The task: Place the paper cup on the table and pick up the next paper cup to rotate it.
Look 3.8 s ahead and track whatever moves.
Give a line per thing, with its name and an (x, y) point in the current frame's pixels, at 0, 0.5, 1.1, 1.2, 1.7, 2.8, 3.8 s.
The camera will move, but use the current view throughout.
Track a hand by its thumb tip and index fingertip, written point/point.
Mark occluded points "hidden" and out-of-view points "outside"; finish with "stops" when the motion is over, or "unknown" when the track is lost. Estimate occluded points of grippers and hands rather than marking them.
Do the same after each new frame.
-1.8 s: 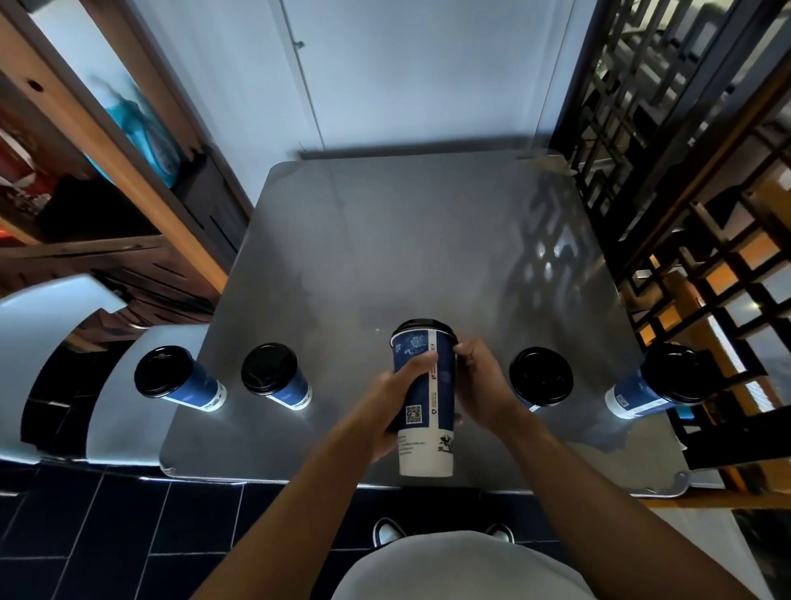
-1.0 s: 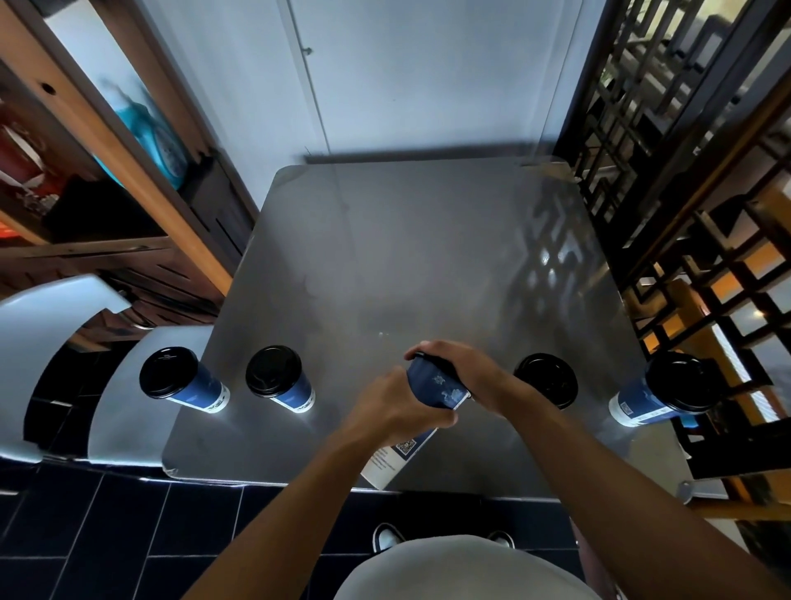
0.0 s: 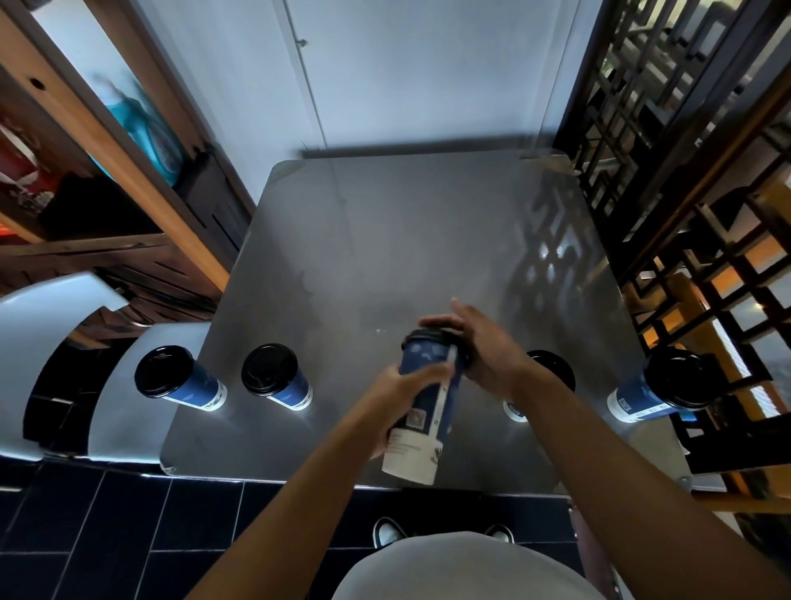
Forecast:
blue and white paper cup with black lid: (424, 406) (423, 378) (426, 381) (427, 383) (434, 381) (424, 362) (425, 365)
left hand: (457, 379)/(444, 387) (413, 325)/(430, 347) (410, 334)/(420, 349) (410, 335)/(419, 349) (410, 336)/(425, 364) (398, 342)/(430, 365) (401, 336)/(426, 348)
right hand: (446, 304)/(419, 330) (436, 305)/(421, 314) (435, 321)/(417, 326) (436, 324)/(419, 329) (440, 324)/(425, 333) (436, 310)/(421, 320) (442, 311)/(424, 324)

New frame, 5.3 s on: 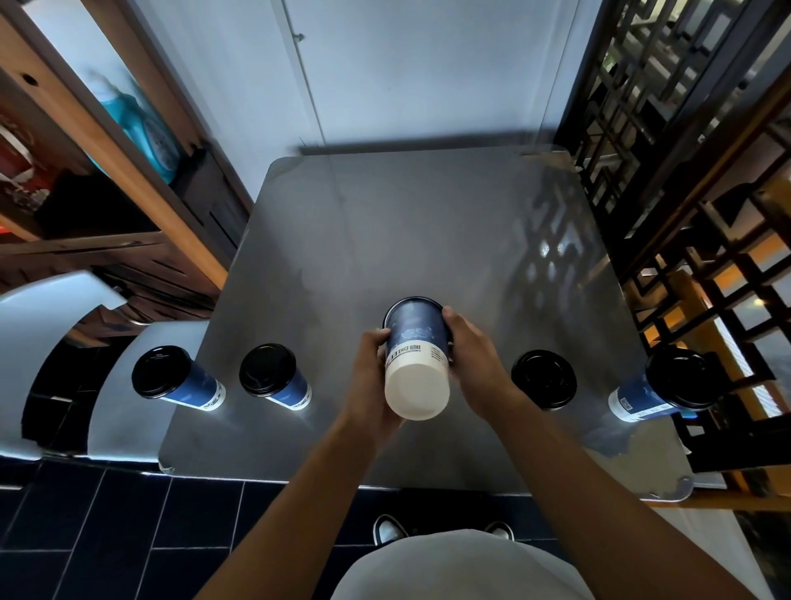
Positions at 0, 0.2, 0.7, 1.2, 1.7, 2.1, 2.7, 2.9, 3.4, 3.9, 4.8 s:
blue and white paper cup with black lid: (415, 356) (418, 358) (421, 363) (413, 356) (416, 352) (421, 360) (414, 356) (412, 359) (409, 359) (413, 371) (385, 382)
left hand: (391, 334)/(428, 348) (395, 334)/(428, 346) (399, 325)/(425, 338) (388, 320)/(424, 340) (390, 333)/(426, 344) (403, 320)/(424, 332) (389, 323)/(426, 343) (392, 327)/(426, 340) (391, 333)/(428, 348) (392, 371)/(398, 350) (392, 415)/(381, 377)
right hand: (446, 310)/(424, 323) (444, 306)/(424, 324) (440, 303)/(421, 320) (438, 307)/(424, 320) (439, 300)/(422, 321) (437, 300)/(423, 323) (437, 299)/(425, 317) (436, 302)/(424, 317) (436, 300)/(426, 316) (415, 396)/(420, 360) (384, 411)/(402, 380)

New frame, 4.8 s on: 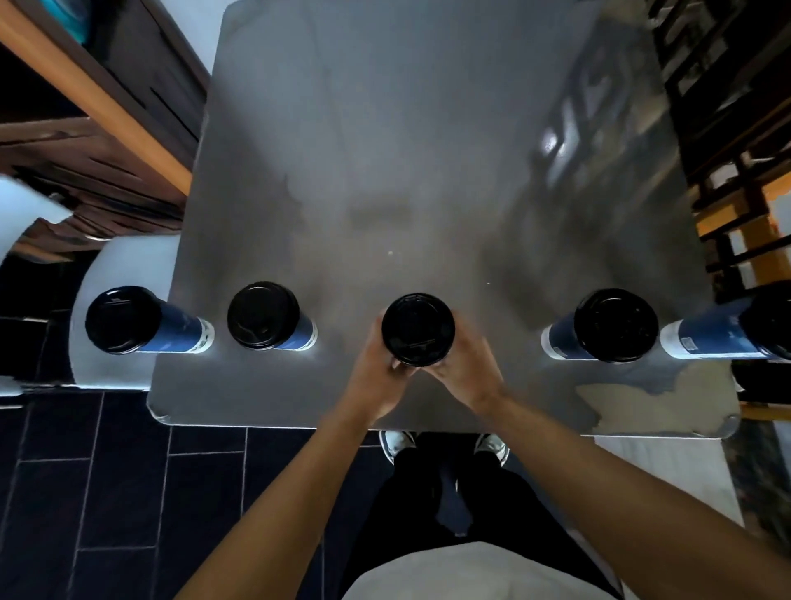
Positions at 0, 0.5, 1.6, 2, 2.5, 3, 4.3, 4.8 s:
blue and white paper cup with black lid: (599, 328) (599, 328) (628, 353) (670, 393) (655, 381) (658, 406) (662, 350) (664, 350)
left hand: (418, 361)/(403, 317) (424, 360)/(392, 308) (637, 377)/(645, 313) (735, 363)/(664, 308) (751, 376)/(679, 301) (729, 452)/(675, 399) (711, 305)/(702, 309) (708, 293)/(648, 315)
right hand: (409, 357)/(428, 319) (411, 364)/(436, 307) (639, 377)/(658, 297) (724, 347)/(684, 308) (737, 314)/(677, 322) (722, 317)/(656, 329) (718, 289)/(679, 271) (737, 289)/(672, 275)

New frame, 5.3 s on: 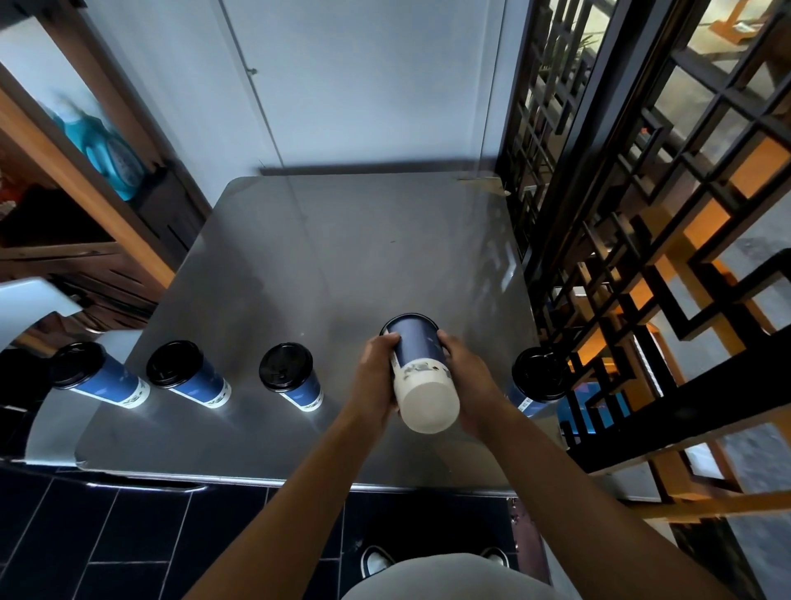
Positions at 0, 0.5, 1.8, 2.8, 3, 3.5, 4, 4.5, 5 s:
blue and white paper cup with black lid: (420, 372) (422, 372) (417, 352) (421, 346) (419, 354) (414, 347) (418, 355) (414, 348) (423, 348)
left hand: (403, 335)/(418, 350) (408, 330)/(405, 326) (399, 329)/(427, 340) (405, 319)/(419, 335) (409, 317)/(411, 325) (397, 326)/(426, 333) (417, 326)/(434, 339) (400, 327)/(432, 333) (400, 333)/(427, 337)
right hand: (438, 334)/(415, 346) (433, 318)/(418, 331) (442, 313)/(426, 328) (443, 303)/(426, 318) (443, 304)/(430, 304) (446, 304)/(428, 310) (443, 303)/(429, 299) (448, 306)/(431, 308) (448, 303)/(434, 303)

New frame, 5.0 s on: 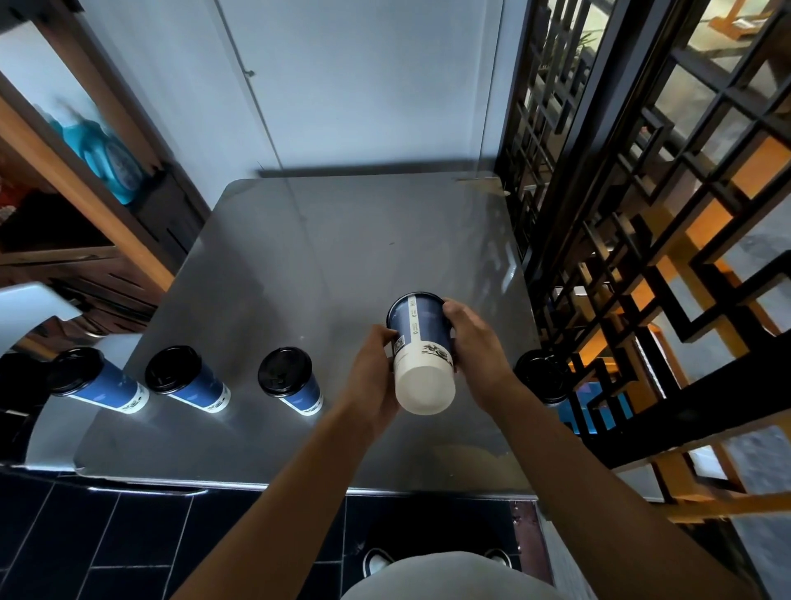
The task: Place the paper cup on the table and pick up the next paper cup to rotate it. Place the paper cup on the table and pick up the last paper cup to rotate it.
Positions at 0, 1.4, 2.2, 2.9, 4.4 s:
blue and white paper cup with black lid: (421, 353) (408, 382) stops
blue and white paper cup with black lid: (541, 377) (541, 377) (541, 377) (541, 388) (509, 409)
left hand: (399, 338)/(426, 341) (407, 413)/(390, 384) (444, 446)/(440, 440) (528, 412)/(506, 357) (514, 376)/(487, 360)
right hand: (447, 307)/(433, 306) (415, 415)/(418, 386) (508, 455)/(509, 434) (545, 413)/(566, 365) (527, 361)/(519, 362)

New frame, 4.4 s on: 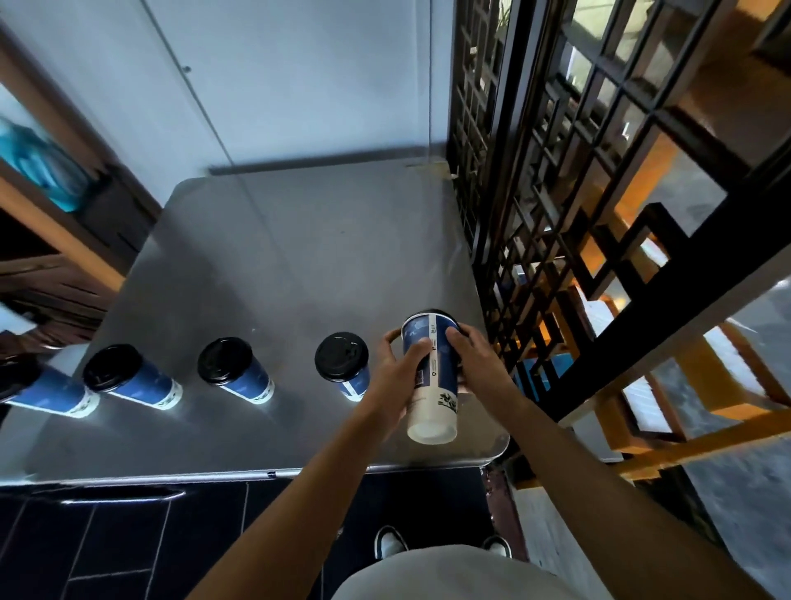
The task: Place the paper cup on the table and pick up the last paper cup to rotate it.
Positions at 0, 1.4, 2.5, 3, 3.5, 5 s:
blue and white paper cup with black lid: (431, 376) (375, 436) (368, 403) (364, 414) (375, 424) (403, 366)
left hand: (431, 344)/(411, 332) (370, 402)/(346, 383) (350, 357)/(360, 366) (383, 387)/(348, 349) (409, 426)/(387, 396) (374, 333)/(386, 345)
right hand: (447, 330)/(443, 332) (366, 358)/(359, 381) (366, 341)/(352, 335) (386, 327)/(371, 351) (372, 352)/(358, 367) (409, 332)/(390, 347)

